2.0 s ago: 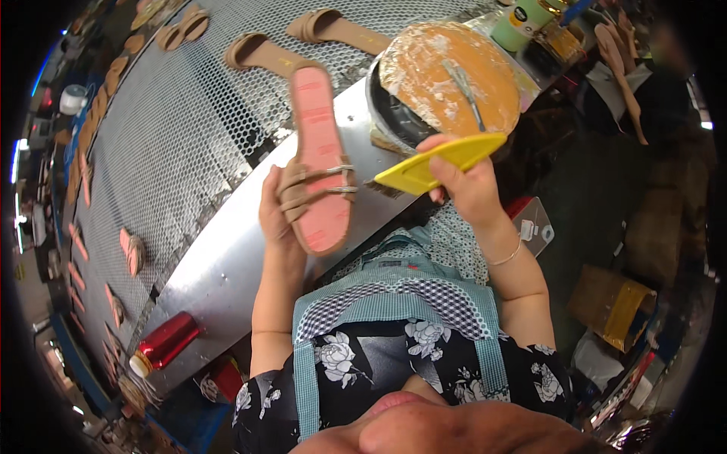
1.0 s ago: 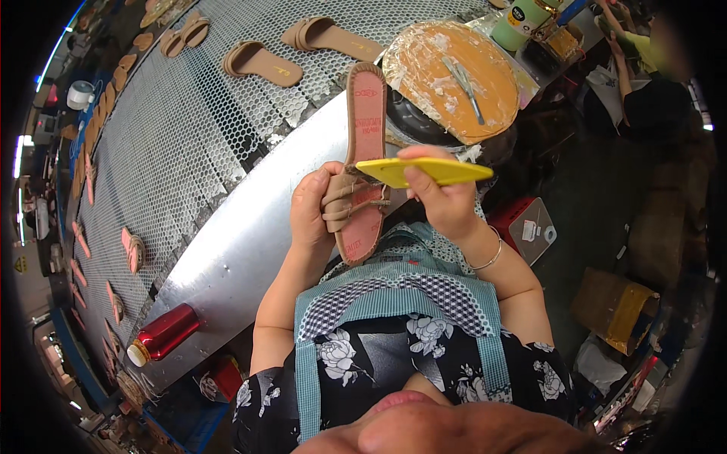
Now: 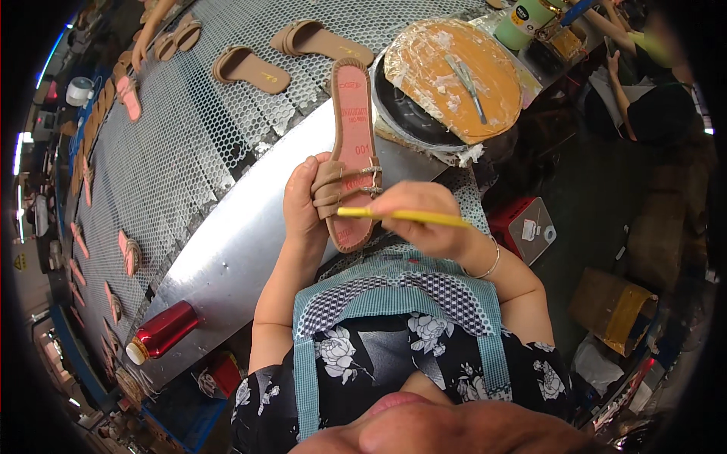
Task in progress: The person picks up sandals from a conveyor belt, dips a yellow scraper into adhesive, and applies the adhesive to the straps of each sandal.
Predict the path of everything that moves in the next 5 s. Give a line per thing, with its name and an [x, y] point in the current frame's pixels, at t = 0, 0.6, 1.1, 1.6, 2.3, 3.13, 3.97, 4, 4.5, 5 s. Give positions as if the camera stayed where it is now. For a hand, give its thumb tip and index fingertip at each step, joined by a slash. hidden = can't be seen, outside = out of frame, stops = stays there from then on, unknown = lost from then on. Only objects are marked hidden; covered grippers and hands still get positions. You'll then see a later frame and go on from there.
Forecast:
yellow plastic scraper: [404, 216] [401, 218] [418, 189] [420, 176] [395, 230] [381, 238] [448, 139] [448, 140] [475, 133] [446, 117]
tan strapped sandal with pink underside: [352, 155] [356, 159] [358, 156] [363, 166] [354, 164] [339, 157] [140, 210] [139, 217] [144, 208] [144, 208]
tan strapped sandal with pink underside: [251, 70] [251, 70] [251, 70] [251, 70] [251, 70] [251, 70] [251, 70] [251, 70] [185, 92] [289, 154]
left hand: [306, 159]/[329, 158] [313, 165]/[337, 167] [320, 171]/[337, 181] [324, 169]/[343, 181] [315, 160]/[336, 161] [309, 151]/[331, 151] [130, 225]/[135, 219] [126, 230]/[130, 228] [191, 108]/[172, 112] [287, 186]/[252, 149]
right hand: [381, 230]/[372, 218] [384, 213]/[380, 201] [396, 195]/[391, 184] [399, 184]/[393, 170] [382, 228]/[368, 218] [375, 232]/[360, 225] [436, 146]/[434, 122] [437, 146]/[434, 123] [450, 133]/[451, 116] [438, 128]/[433, 118]

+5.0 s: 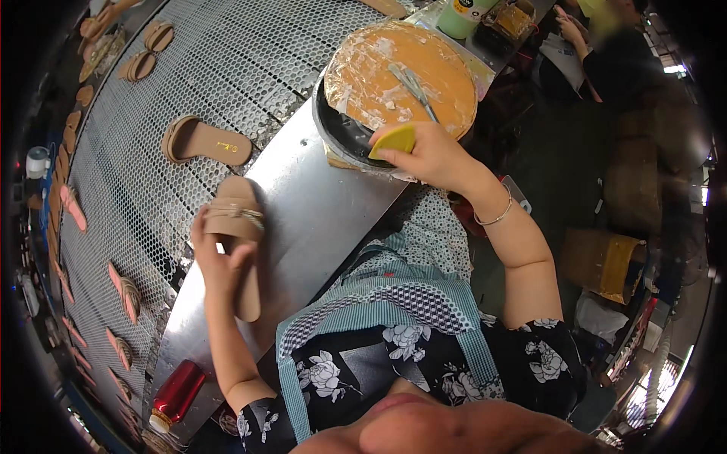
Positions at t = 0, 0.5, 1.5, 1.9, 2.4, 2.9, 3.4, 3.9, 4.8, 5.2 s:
yellow plastic scraper: [393, 140] [410, 166] [374, 230] [363, 257] [363, 217] [359, 252] [409, 136] [408, 109] [367, 222] [366, 229]
tan strapped sandal with pink underside: [237, 244] [248, 252] [319, 252] [317, 254] [315, 252] [315, 250] [259, 233] [216, 196] [311, 199] [314, 196]
left hand: [252, 242]/[210, 212] [221, 222]/[229, 188] [268, 208]/[308, 180] [269, 207]/[309, 176] [265, 206]/[304, 179] [269, 204]/[309, 181] [236, 203]/[274, 178] [192, 226]/[205, 200] [274, 202]/[298, 192] [276, 199]/[301, 190]
right hand: [387, 153]/[381, 143] [390, 175]/[384, 162] [348, 230]/[343, 220] [345, 254]/[332, 248] [341, 225]/[333, 212] [336, 251]/[329, 241] [386, 141]/[381, 129] [393, 127]/[392, 125] [342, 232]/[336, 219] [341, 232]/[336, 221]

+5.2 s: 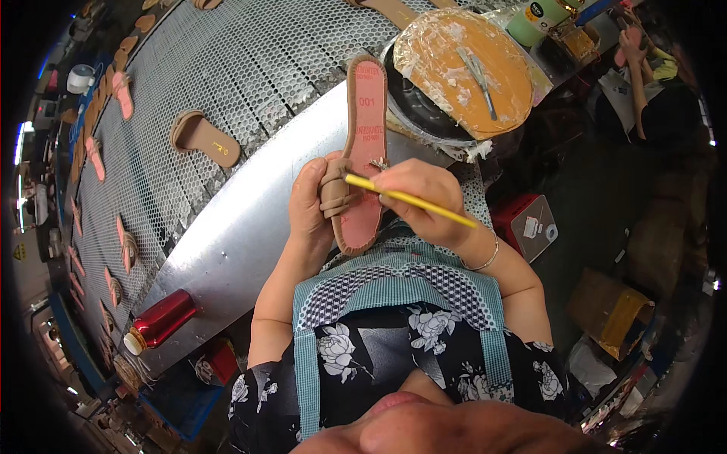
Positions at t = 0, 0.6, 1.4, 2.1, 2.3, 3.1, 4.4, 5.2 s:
yellow plastic scraper: [410, 201] [402, 232] [391, 215] [477, 132] [484, 129] [504, 133] [423, 150] [399, 208]
tan strapped sandal with pink underside: [361, 155] [356, 155] [330, 163] [126, 218] stops
tan strapped sandal with pink underside: [204, 137] [204, 137] [204, 137] [204, 137] [204, 137] [296, 185] [353, 198] [355, 191]
left hand: [315, 159]/[342, 157] [313, 158]/[336, 155] [304, 158]/[332, 158] [123, 204]/[128, 206] [165, 151]/[163, 159] [308, 199]/[280, 166] [309, 152]/[359, 137] [316, 145]/[360, 131]
right hand: [382, 201]/[380, 185] [378, 231]/[368, 218] [371, 215]/[367, 205] [460, 132]/[457, 116] [469, 127]/[465, 112] [485, 131]/[483, 116] [399, 152]/[394, 135] [379, 202]/[370, 184]

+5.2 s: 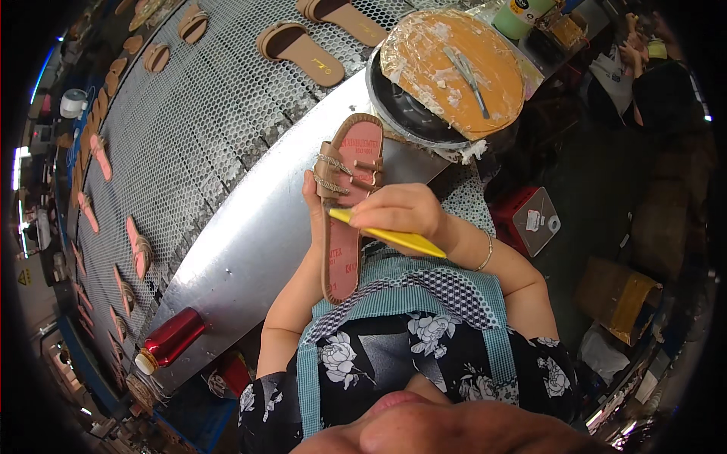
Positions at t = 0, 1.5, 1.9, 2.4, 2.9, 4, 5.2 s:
yellow plastic scraper: [387, 234] [461, 123] [442, 112] [448, 148] [413, 174] [408, 184] [410, 174]
tan strapped sandal with pink underside: [348, 208] [276, 195] [213, 159] [308, 162] [353, 175] stops
left hand: [304, 169]/[347, 149] [272, 175]/[313, 157] [200, 194]/[217, 163] [262, 170]/[300, 158] [305, 179]/[338, 175] [308, 177]/[335, 175] [313, 177]/[339, 174]
right hand: [368, 227]/[357, 213] [430, 121]/[426, 107] [430, 125]/[426, 116] [431, 154]/[425, 143] [387, 179]/[379, 164] [384, 190]/[378, 172] [388, 177]/[379, 166]

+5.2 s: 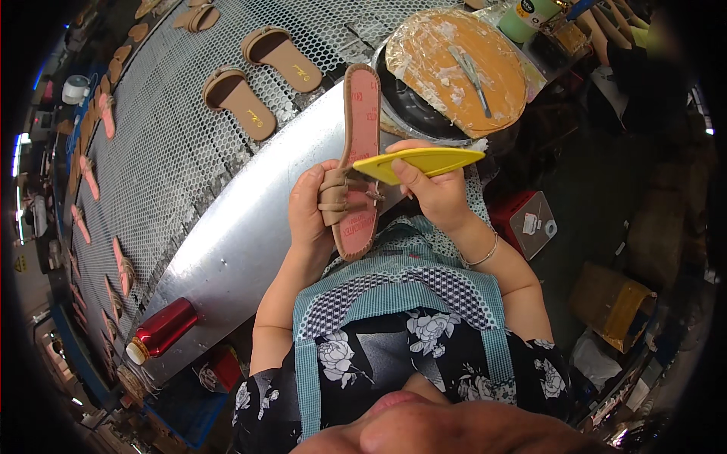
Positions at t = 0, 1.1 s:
yellow plastic scraper: [418, 162] [397, 182]
right hand: [396, 166]/[387, 154] [372, 192]/[366, 178]

